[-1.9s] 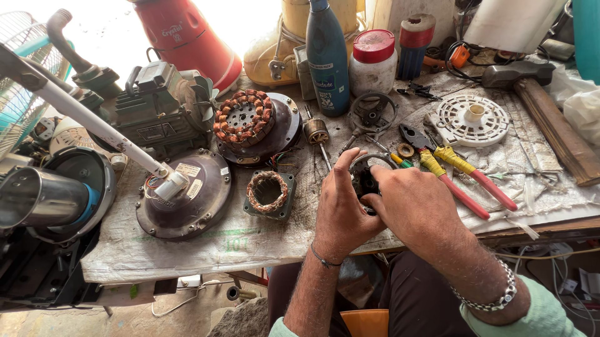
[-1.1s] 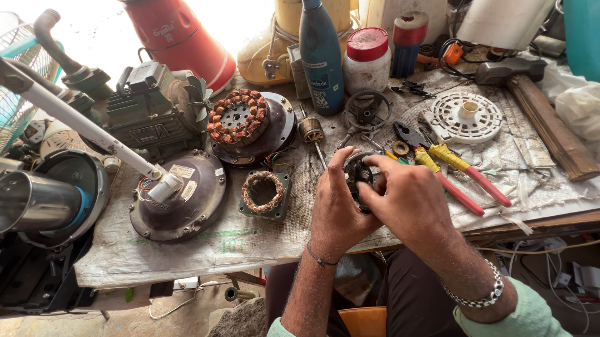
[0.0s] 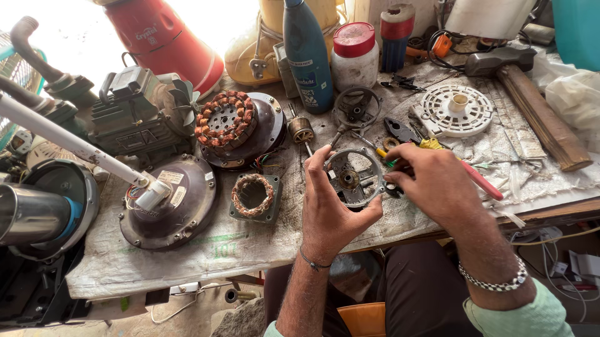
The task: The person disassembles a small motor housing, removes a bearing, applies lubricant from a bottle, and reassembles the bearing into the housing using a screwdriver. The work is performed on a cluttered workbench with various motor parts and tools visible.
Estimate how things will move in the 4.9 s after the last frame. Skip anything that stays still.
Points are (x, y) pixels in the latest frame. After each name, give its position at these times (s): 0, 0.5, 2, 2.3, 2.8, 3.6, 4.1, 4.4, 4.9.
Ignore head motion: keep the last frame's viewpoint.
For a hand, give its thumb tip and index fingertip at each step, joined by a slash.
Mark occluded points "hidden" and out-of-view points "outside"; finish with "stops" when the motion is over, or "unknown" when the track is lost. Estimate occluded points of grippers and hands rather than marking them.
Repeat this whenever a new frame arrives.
brownish felt washer: (348, 177) (348, 177) hidden hidden (363, 153) (386, 143) hidden hidden hidden
left hand: (377, 199)/(328, 146) (376, 198)/(329, 146) (388, 204)/(333, 146) (386, 204)/(333, 147) (381, 200)/(334, 146) (386, 196)/(331, 149) (392, 197)/(329, 148) stops
right hand: (387, 177)/(391, 159) (398, 158)/(399, 147) (362, 190)/(349, 176) (363, 188)/(347, 175) (373, 154)/(373, 144) (386, 133)/(385, 128) (394, 147)/(379, 132) (375, 129)/(360, 127) (376, 137)/(375, 136)

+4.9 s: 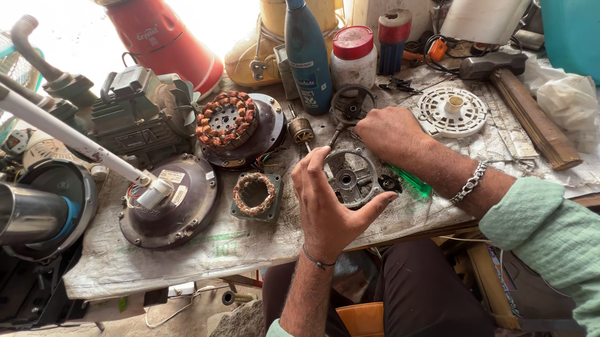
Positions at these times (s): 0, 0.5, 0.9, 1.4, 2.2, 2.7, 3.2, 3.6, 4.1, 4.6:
round grey metal motor housing: (351, 177) (356, 185) (380, 210) stops
small silver bearing: hidden (368, 125) (370, 139) (365, 137) (360, 135) (361, 140) (361, 138) (363, 139) (365, 148) (369, 159)
left hand: (392, 196)/(330, 149) (386, 183)/(345, 147) (362, 153)/(364, 138) (364, 136)/(360, 131) (354, 140)/(353, 133) (358, 147)/(359, 133) (358, 144)/(359, 134) (360, 148)/(361, 137) (355, 158)/(360, 139) (363, 174)/(364, 153)
right hand: (374, 139)/(372, 137) (377, 132)/(380, 126) (377, 144)/(374, 135) (374, 137)/(375, 124) (365, 140)/(365, 132) (364, 141)/(361, 124) (362, 140)/(366, 129) (363, 143)/(367, 133) (368, 153)/(371, 141) (371, 164)/(372, 149)

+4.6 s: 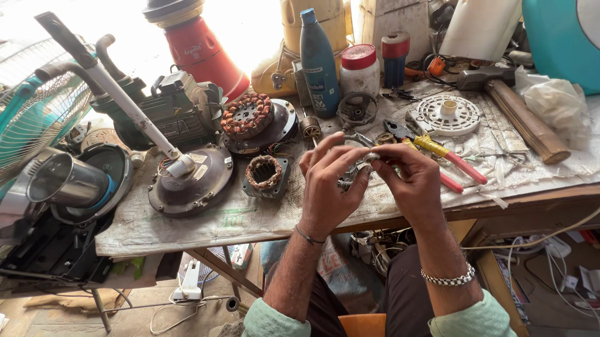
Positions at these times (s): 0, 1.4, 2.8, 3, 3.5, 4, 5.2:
round grey metal motor housing: (352, 161) (352, 161) (358, 156) (366, 155) (361, 159) stops
small silver bearing: (371, 157) (348, 162) (343, 166) (355, 166) stops
left hand: (365, 171)/(366, 150) (349, 161)/(339, 129) (359, 189)/(327, 135) (370, 185)/(338, 135) stops
right hand: (374, 164)/(374, 150) (361, 170)/(370, 149) (367, 163)/(347, 157) (393, 160)/(357, 153) (394, 154)/(360, 162) (381, 160)/(357, 163) (380, 158)/(359, 161)

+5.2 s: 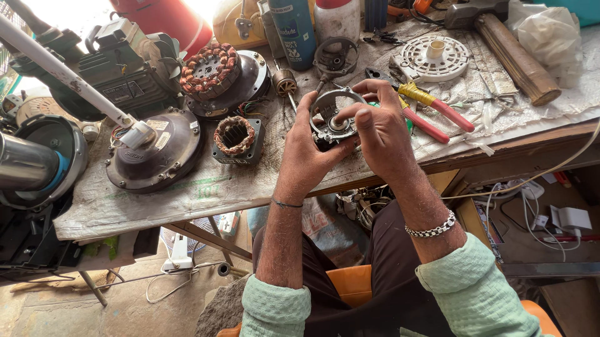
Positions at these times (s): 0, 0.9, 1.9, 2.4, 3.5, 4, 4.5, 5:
right hand: (362, 112)/(340, 118) (362, 113)/(340, 117) (366, 113)/(342, 112) (373, 112)/(345, 101) (361, 115)/(337, 118) stops

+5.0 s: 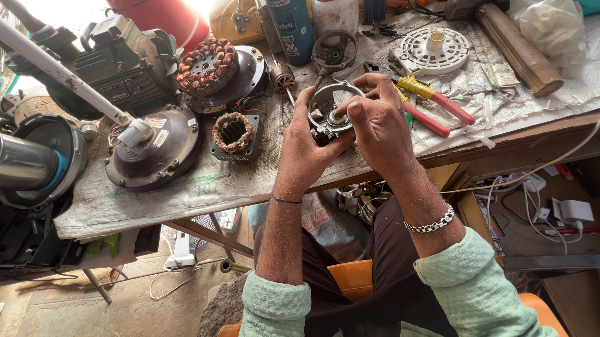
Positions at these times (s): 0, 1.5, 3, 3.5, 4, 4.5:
round grey metal motor housing: (336, 109) (337, 109) (336, 109) (341, 109) (344, 110) (348, 114)
blue oil bottle: (292, 25) (292, 25) (292, 25) (292, 25) (291, 18) (298, 12)
left hand: (356, 134)/(317, 88) (356, 137)/(316, 87) (356, 135)/(316, 87) (360, 135)/(320, 86) (362, 137)/(319, 88) (366, 141)/(325, 91)
right hand: (353, 106)/(339, 113) (357, 108)/(338, 116) (360, 108)/(339, 109) (380, 98)/(351, 89) (305, 4)/outside outside

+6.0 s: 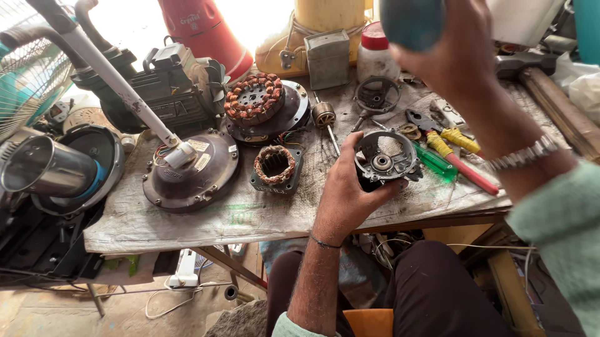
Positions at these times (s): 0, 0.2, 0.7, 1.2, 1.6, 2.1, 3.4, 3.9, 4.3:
blue oil bottle: (412, 21) (452, 65) (455, 93) (459, 86) (465, 86) (466, 87) stops
right hand: (406, 53)/outside (432, 96)/(451, 45) (426, 121)/(432, 88) (431, 124)/(425, 98) (437, 123)/(424, 101) (441, 122)/(424, 103) (451, 119)/(429, 101) stops

